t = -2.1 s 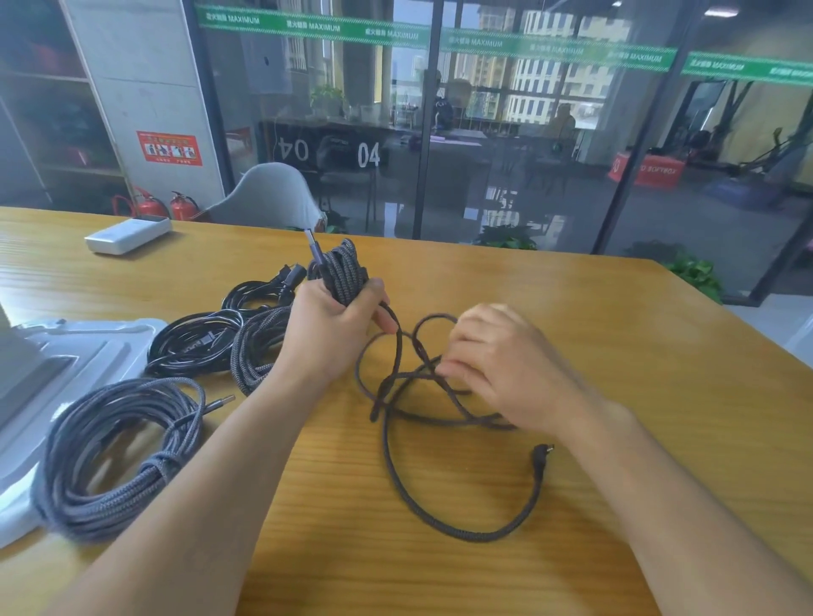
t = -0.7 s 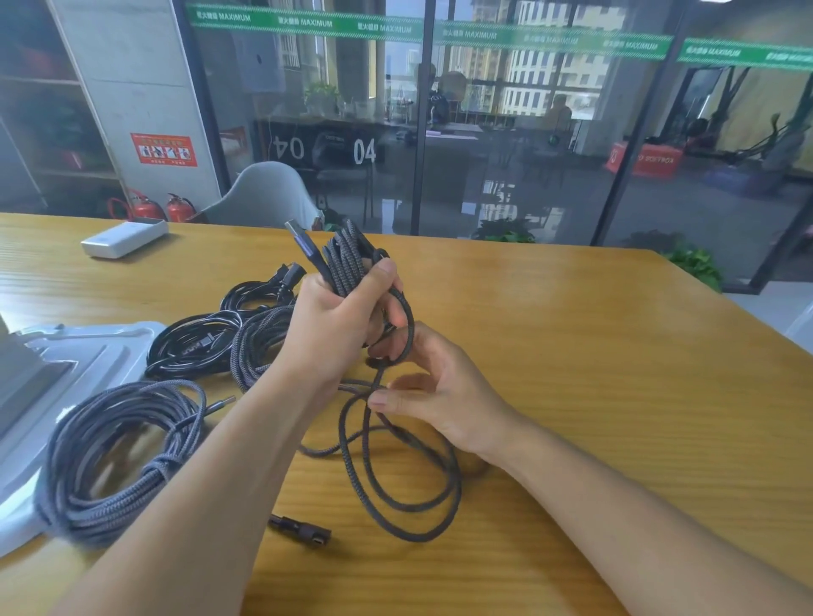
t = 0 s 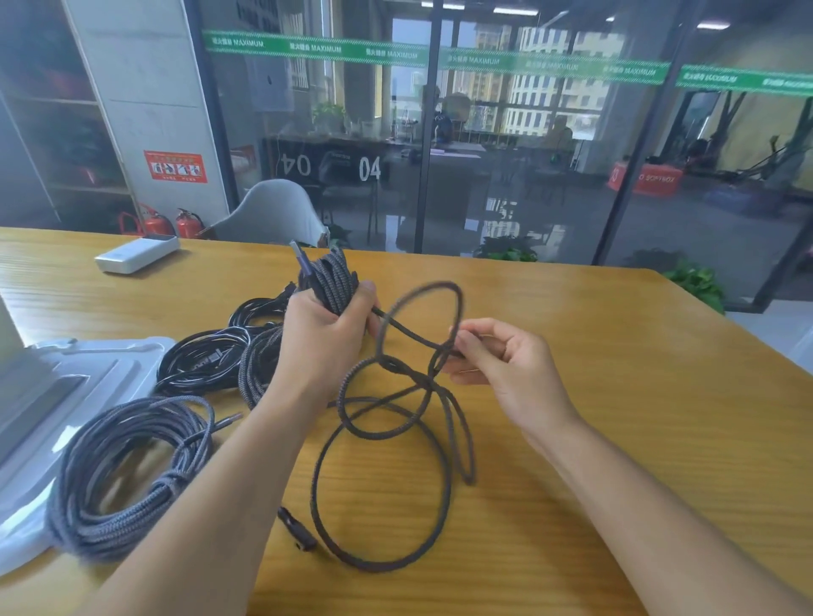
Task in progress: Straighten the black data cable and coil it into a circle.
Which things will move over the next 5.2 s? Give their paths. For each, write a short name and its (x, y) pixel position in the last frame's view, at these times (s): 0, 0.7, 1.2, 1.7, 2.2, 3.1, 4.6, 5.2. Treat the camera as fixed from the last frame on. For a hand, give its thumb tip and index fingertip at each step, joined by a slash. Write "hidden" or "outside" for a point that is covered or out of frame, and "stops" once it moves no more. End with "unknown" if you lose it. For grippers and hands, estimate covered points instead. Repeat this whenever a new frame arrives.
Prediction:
black braided USB data cable: (335, 282) (339, 282) (329, 272) (383, 291) (391, 294) (414, 335) (372, 299) (326, 291)
left hand: (367, 280)/(376, 329) (373, 281)/(374, 334) (372, 271)/(376, 314) (414, 291)/(423, 323) (407, 291)/(444, 307) (445, 351)/(447, 371) (411, 302)/(428, 330) (360, 287)/(370, 317)
right hand: (461, 337)/(451, 335) (478, 320)/(482, 339) (458, 350)/(471, 377) (428, 405)/(441, 431) (503, 413)/(521, 427) (500, 330)/(498, 357) (423, 358)/(415, 389) (583, 279)/(568, 313)

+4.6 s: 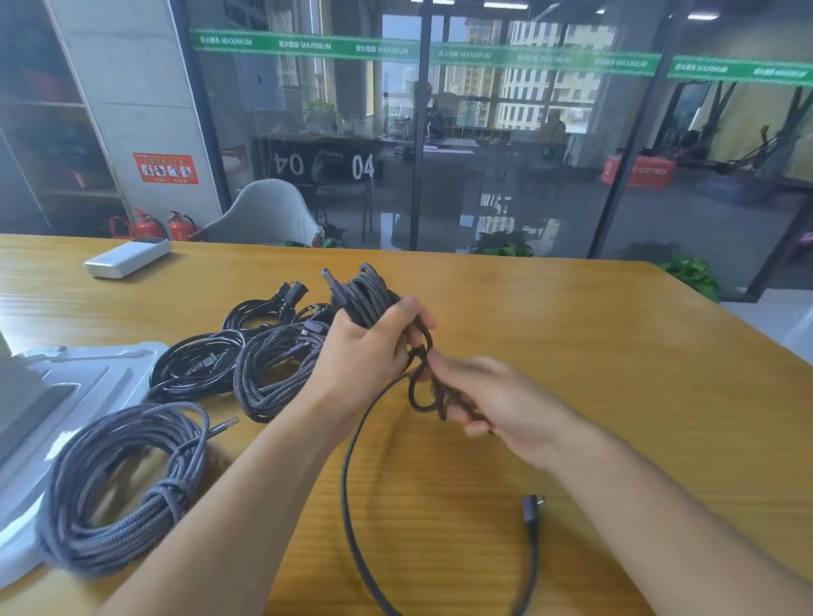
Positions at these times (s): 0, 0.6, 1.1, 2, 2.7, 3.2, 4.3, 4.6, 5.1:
black braided USB data cable: (368, 298) (321, 291) (287, 283) (364, 285) (317, 278) (339, 284) (398, 324) (381, 314) (383, 309)
left hand: (408, 300)/(426, 329) (355, 287)/(367, 317) (323, 268)/(315, 306) (385, 280)/(364, 321) (352, 278)/(340, 319) (372, 278)/(356, 319) (436, 304)/(435, 364) (424, 315)/(396, 354) (420, 313)/(426, 344)
right hand: (422, 357)/(414, 389) (582, 273)/(568, 308) (565, 377)/(547, 346) (515, 374)/(531, 400) (478, 332)/(452, 297) (493, 374)/(507, 410) (471, 317)/(438, 328) (419, 384)/(425, 333) (452, 339)/(462, 325)

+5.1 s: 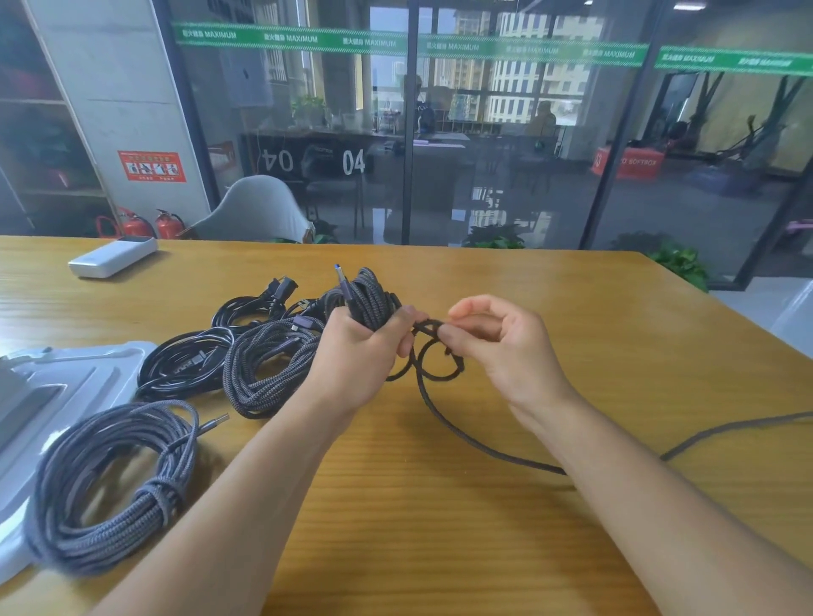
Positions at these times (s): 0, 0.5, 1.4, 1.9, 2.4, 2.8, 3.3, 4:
black braided USB data cable: (371, 302) (328, 291) (329, 293) (353, 301) (341, 298) (339, 295) (366, 312) (343, 289)
left hand: (408, 305)/(415, 337) (359, 292)/(364, 332) (360, 301)/(363, 343) (381, 313)/(374, 357) (368, 309)/(361, 353) (368, 305)/(361, 349) (393, 325)/(379, 367) (372, 297)/(368, 344)
right hand: (441, 331)/(450, 317) (550, 260)/(554, 273) (626, 257)/(615, 290) (496, 336)/(435, 287) (630, 318)/(612, 316) (636, 329)/(641, 267) (512, 295)/(492, 288) (496, 335)/(495, 357)

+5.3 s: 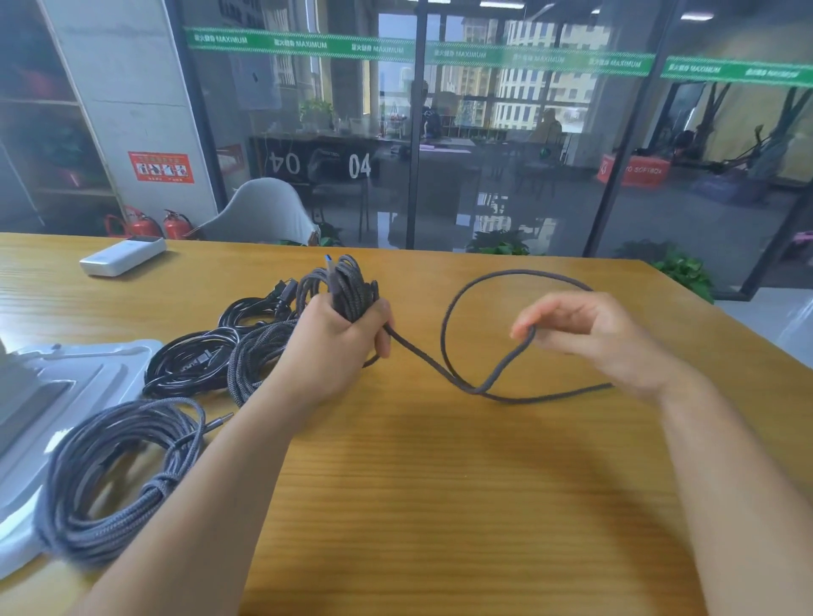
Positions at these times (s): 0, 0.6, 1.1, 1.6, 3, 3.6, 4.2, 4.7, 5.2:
black braided USB data cable: (352, 292) (429, 334) (428, 355) (380, 314) (433, 346) (399, 339) (341, 295) (403, 336) (428, 348)
left hand: (382, 305)/(381, 346) (446, 347)/(440, 374) (461, 385)/(436, 400) (411, 327)/(441, 328) (457, 361)/(468, 389) (408, 317)/(416, 354) (357, 275)/(379, 284) (420, 311)/(414, 351) (451, 320)/(448, 359)
right hand: (528, 340)/(520, 335) (461, 364)/(497, 388) (468, 309)/(450, 336) (434, 353)/(420, 390) (465, 328)/(528, 345) (441, 315)/(424, 355) (400, 379)/(387, 426) (481, 367)/(506, 390) (467, 288)/(450, 329)

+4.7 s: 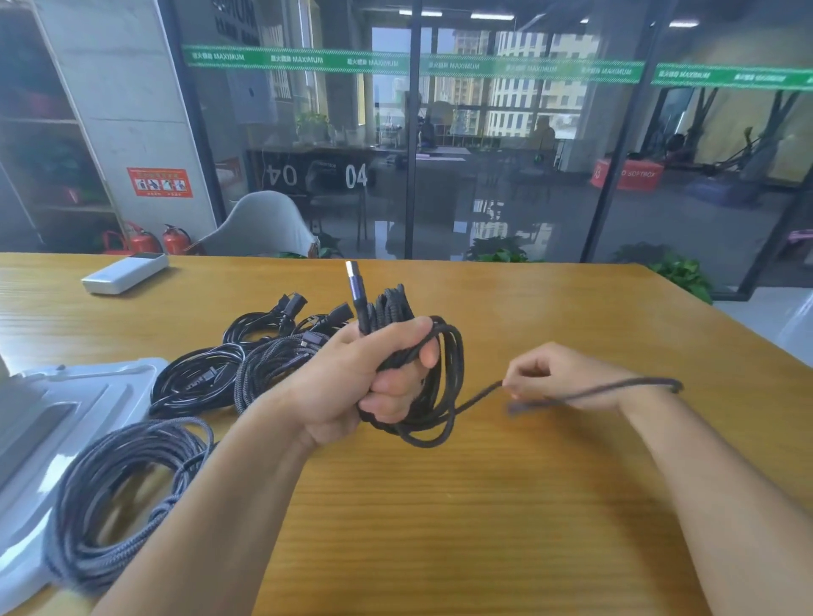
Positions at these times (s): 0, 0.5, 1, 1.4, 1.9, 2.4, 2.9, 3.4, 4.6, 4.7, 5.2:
black braided USB data cable: (413, 349) (440, 362) (340, 308) (382, 321) (395, 325) (417, 335) (443, 358) (446, 367) (457, 349) (453, 349) (450, 352)
left hand: (432, 326)/(427, 366) (461, 333)/(460, 372) (367, 296)/(378, 322) (389, 291)/(393, 320) (413, 304)/(413, 340) (423, 308)/(423, 341) (457, 304)/(448, 378) (449, 294)/(447, 387) (409, 294)/(437, 293) (402, 293)/(433, 294) (402, 295)/(427, 294)
right hand: (490, 378)/(517, 401) (477, 300)/(461, 342) (419, 384)/(403, 414) (480, 371)/(478, 378) (485, 331)/(467, 363) (448, 353)/(432, 385) (441, 337)/(445, 280) (450, 310)/(439, 330) (491, 302)/(493, 250) (486, 305)/(483, 250) (536, 267)/(555, 201)

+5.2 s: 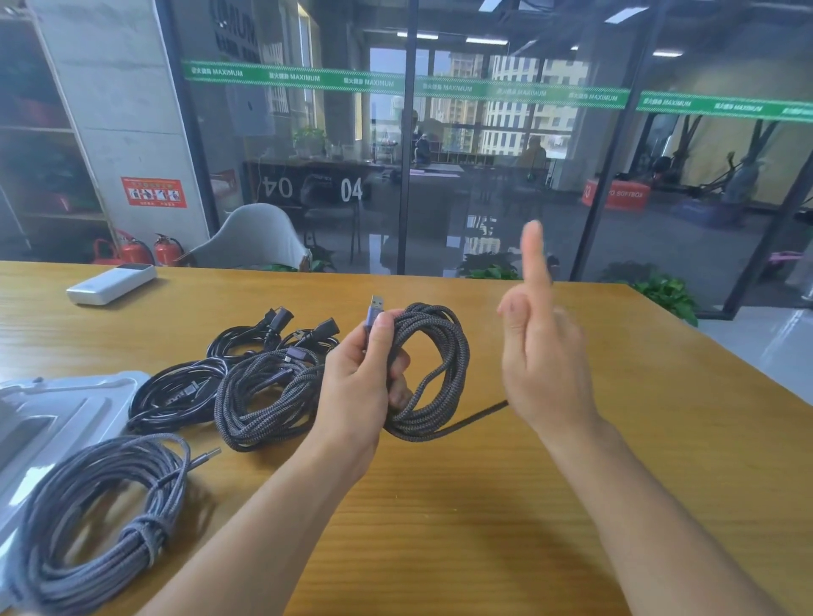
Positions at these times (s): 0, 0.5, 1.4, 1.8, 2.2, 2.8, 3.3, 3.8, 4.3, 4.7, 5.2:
black braided USB data cable: (428, 371) (424, 363) (415, 363) (431, 362) (420, 363) (418, 369) (408, 372) (401, 375) (408, 379) (403, 379) (406, 372)
left hand: (382, 314)/(408, 312) (377, 305)/(405, 305) (376, 307)/(402, 311) (390, 311)/(408, 329) (378, 312)/(400, 327) (382, 317)/(392, 335) (374, 317)/(385, 344) (397, 322)/(387, 323) (396, 325)/(390, 328) (388, 326)/(382, 328) (397, 326)/(385, 319)
right hand: (511, 289)/(529, 226) (587, 272)/(624, 220) (435, 350)/(405, 346) (410, 371)/(417, 356) (406, 366)/(409, 334) (429, 337)/(439, 311) (424, 346)/(435, 308) (427, 343)/(427, 343) (467, 327)/(461, 311) (446, 334)/(442, 341) (596, 302)/(576, 326)

